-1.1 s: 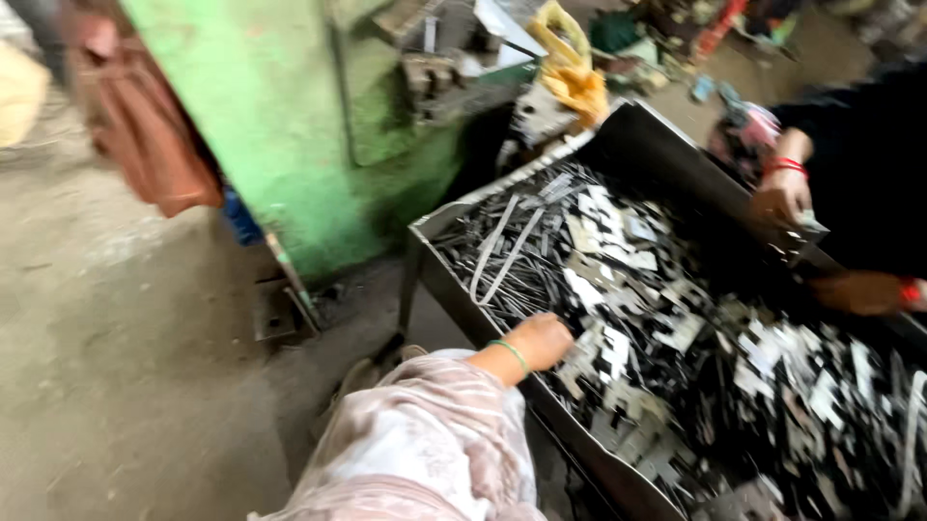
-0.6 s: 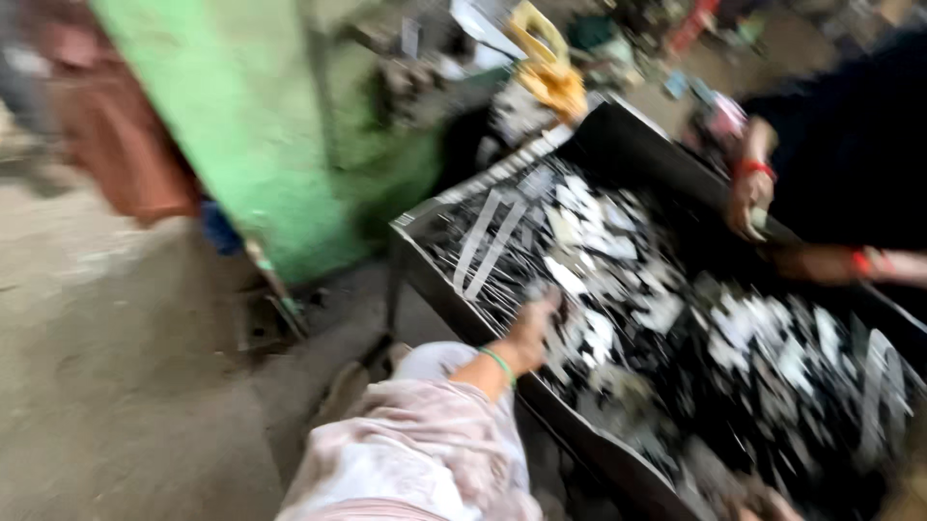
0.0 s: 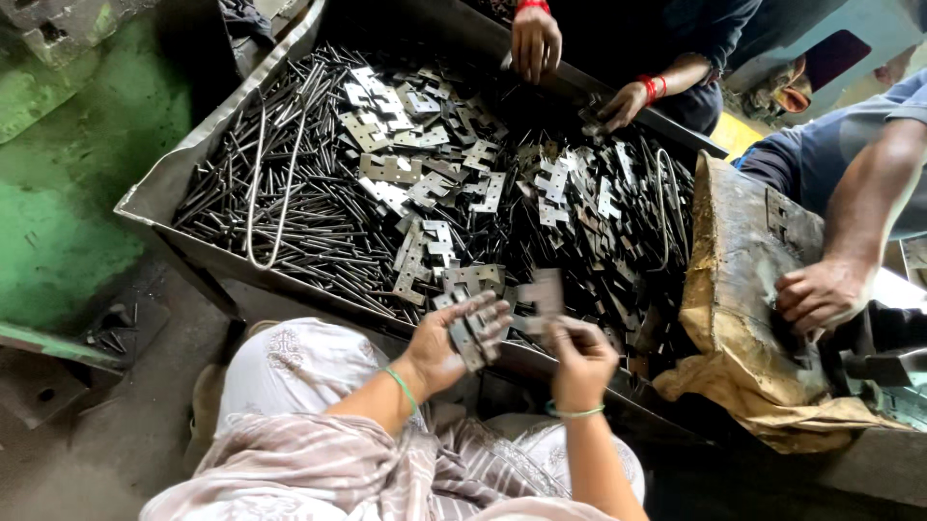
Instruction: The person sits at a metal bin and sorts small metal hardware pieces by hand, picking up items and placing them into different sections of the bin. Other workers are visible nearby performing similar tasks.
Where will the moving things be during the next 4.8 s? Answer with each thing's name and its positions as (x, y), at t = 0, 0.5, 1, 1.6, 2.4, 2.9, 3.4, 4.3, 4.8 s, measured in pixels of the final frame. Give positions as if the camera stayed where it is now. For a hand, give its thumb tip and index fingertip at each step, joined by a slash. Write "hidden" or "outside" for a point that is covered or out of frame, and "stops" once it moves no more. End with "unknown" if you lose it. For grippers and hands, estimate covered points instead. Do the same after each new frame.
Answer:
notched steel hinge leaf: (469, 333) (590, 300) (760, 313) (777, 314) stops
dark notched hinge leaf: (542, 301) (606, 299) (795, 326) (809, 325) stops
notched steel hinge leaf: hidden (424, 248) (411, 246) (313, 224) (421, 281) (474, 331) (564, 320) (800, 325) (799, 321)
dark notched hinge leaf: hidden hidden hidden (571, 328) (603, 346) (519, 299) (581, 326) (819, 336) (817, 330)
left hand: (459, 296)/(486, 292) (470, 303)/(452, 273) (410, 287)/(397, 275) (352, 245)/(347, 205) (427, 300)/(423, 289) (455, 296)/(475, 290) (420, 277)/(429, 262) (393, 255)/(379, 245) (394, 314)/(392, 301)
right hand: (560, 325)/(561, 323) (601, 324)/(601, 304) (736, 328)/(755, 303) (579, 332)/(582, 324) (610, 337)/(603, 332) (512, 325)/(524, 284) (573, 333)/(568, 305) (795, 343)/(808, 314) (582, 306)/(585, 290)

